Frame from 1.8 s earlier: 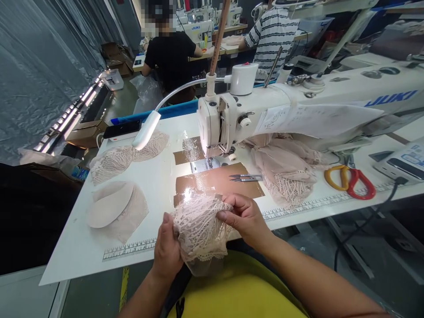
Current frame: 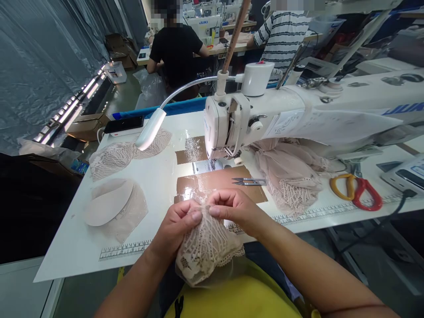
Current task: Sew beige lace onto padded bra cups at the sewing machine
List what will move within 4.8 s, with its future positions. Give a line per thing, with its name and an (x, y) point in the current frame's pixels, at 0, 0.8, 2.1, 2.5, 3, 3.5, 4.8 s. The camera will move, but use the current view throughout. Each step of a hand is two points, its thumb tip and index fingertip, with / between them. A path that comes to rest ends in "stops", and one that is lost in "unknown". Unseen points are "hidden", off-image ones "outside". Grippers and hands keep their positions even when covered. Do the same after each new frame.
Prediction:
beige lace padded bra cup: (207, 247) (194, 183) (194, 169) (190, 170) (201, 210) (202, 209) (200, 197)
left hand: (197, 209)/(196, 218) (223, 192)/(217, 196) (210, 170)/(213, 167) (201, 172)/(205, 164) (201, 181)/(206, 171) (204, 176)/(189, 174) (208, 180)/(214, 169)
right hand: (210, 211)/(211, 210) (226, 184)/(219, 189) (226, 179)/(215, 176) (228, 178)/(215, 176) (223, 188)/(215, 190) (221, 188)/(220, 191) (225, 179)/(218, 178)

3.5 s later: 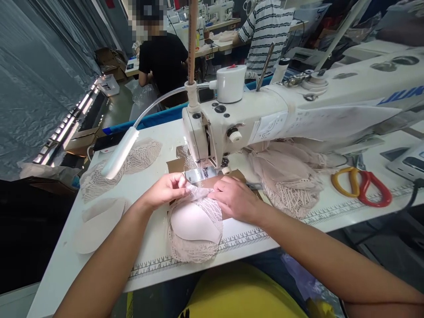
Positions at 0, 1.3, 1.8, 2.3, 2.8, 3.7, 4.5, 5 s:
beige lace padded bra cup: (195, 224) (193, 210) (186, 200) (182, 198) (183, 200) (184, 192) (182, 190) (181, 188)
left hand: (192, 189)/(178, 188) (200, 191)/(206, 177) (194, 201)/(203, 191) (201, 206)/(204, 203) (200, 196)/(208, 187) (194, 192)/(206, 180) (198, 193)/(208, 186) (198, 195)/(210, 187)
right hand: (214, 198)/(213, 201) (218, 188)/(211, 187) (224, 186)/(217, 188) (224, 198)/(213, 199) (225, 200)/(216, 201) (221, 194)/(217, 196) (224, 193)/(213, 193) (224, 193)/(214, 192)

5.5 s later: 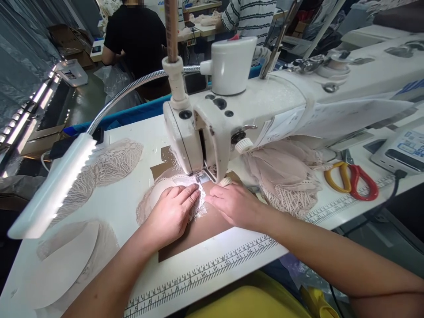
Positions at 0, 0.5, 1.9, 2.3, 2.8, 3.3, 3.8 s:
beige lace padded bra cup: (170, 201) (165, 188) (186, 222) (186, 221) (182, 218) (182, 216) (180, 206)
left hand: (186, 207)/(201, 193) (184, 194)/(196, 184) (189, 198)/(190, 194) (198, 201)/(201, 188) (191, 201)/(197, 187) (196, 205)/(202, 190) (189, 202)/(201, 188)
right hand: (218, 201)/(208, 202) (213, 193)/(204, 192) (211, 195)/(203, 193) (210, 195)/(205, 197) (211, 196)/(204, 197) (210, 196)/(205, 197) (210, 193)/(202, 190)

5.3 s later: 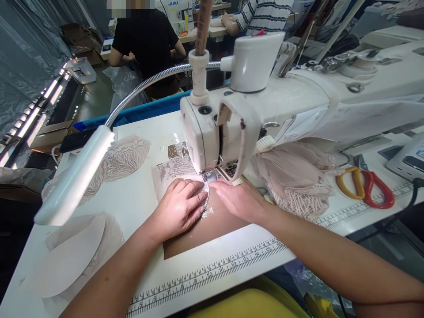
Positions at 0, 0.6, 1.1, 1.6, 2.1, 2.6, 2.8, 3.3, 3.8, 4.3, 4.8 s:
beige lace padded bra cup: (180, 193) (179, 187) (178, 185) stops
left hand: (202, 207)/(208, 194) (200, 204)/(207, 195) (201, 199)/(202, 197) (197, 195)/(197, 200) (199, 191)/(197, 199) (203, 201)/(209, 191) (204, 199)/(208, 188) (198, 200)/(204, 190) (198, 203)/(204, 196) (201, 198)/(206, 189) (196, 210)/(204, 198)
right hand: (218, 190)/(209, 188) (218, 193)/(208, 191) (220, 201)/(209, 200) (216, 198)/(207, 196) (213, 201)/(212, 201) (213, 204)/(211, 204) (213, 201)/(211, 201) (217, 196)/(208, 190) (216, 201)/(207, 199) (219, 202)/(210, 201) (216, 196)/(209, 190)

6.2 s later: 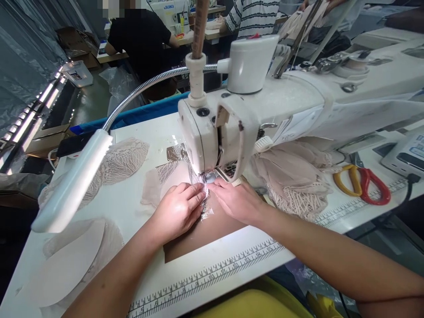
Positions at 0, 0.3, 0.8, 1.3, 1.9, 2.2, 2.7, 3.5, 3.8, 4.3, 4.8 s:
beige lace padded bra cup: (174, 186) (173, 186) (168, 182) (157, 180) (151, 177) stops
beige lace padded bra cup: (76, 261) (76, 261) (76, 261) (76, 261) (63, 291) outside (214, 277) (216, 247) (215, 239) (214, 237) (202, 225)
left hand: (203, 204)/(208, 194) (203, 209)/(208, 199) (200, 199)/(206, 187) (187, 184)/(187, 176) (89, 218)/(75, 210) (84, 266)/(85, 270) (208, 219)/(211, 208) (200, 196)/(199, 197) (195, 187)/(197, 187) (205, 210)/(207, 197) (201, 205)/(204, 185)
right hand: (217, 192)/(207, 186) (217, 199)/(208, 197) (218, 195)/(208, 191) (218, 194)/(213, 195) (221, 196)/(213, 199) (221, 197)/(212, 199) (223, 211)/(220, 214) (217, 204)/(218, 210) (215, 200)/(211, 198) (215, 200)/(209, 194) (213, 197)/(213, 193)

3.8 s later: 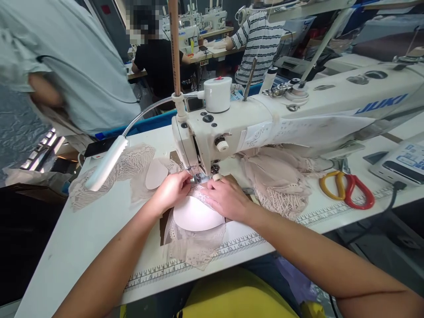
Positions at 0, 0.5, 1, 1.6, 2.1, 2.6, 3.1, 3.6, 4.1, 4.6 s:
beige lace padded bra cup: (197, 221) (197, 220) (189, 211) (183, 202) (182, 202) (180, 203) (179, 205) (179, 203) (179, 202) (181, 198)
left hand: (190, 184)/(192, 185) (197, 203)/(200, 194) (194, 200)/(198, 184) (192, 197)/(198, 190) (195, 200)/(199, 194) (196, 194)/(197, 197) (195, 193)/(193, 200) (195, 196)/(198, 197) (193, 194)/(194, 193) (177, 189)/(175, 186)
right hand: (206, 196)/(203, 195) (206, 196)/(202, 191) (205, 194)/(205, 191) (211, 188)/(204, 187) (212, 192)/(204, 193) (205, 194)/(208, 201) (203, 190)/(203, 193) (207, 192)/(207, 197) (211, 191)/(204, 192) (207, 195)/(201, 194)

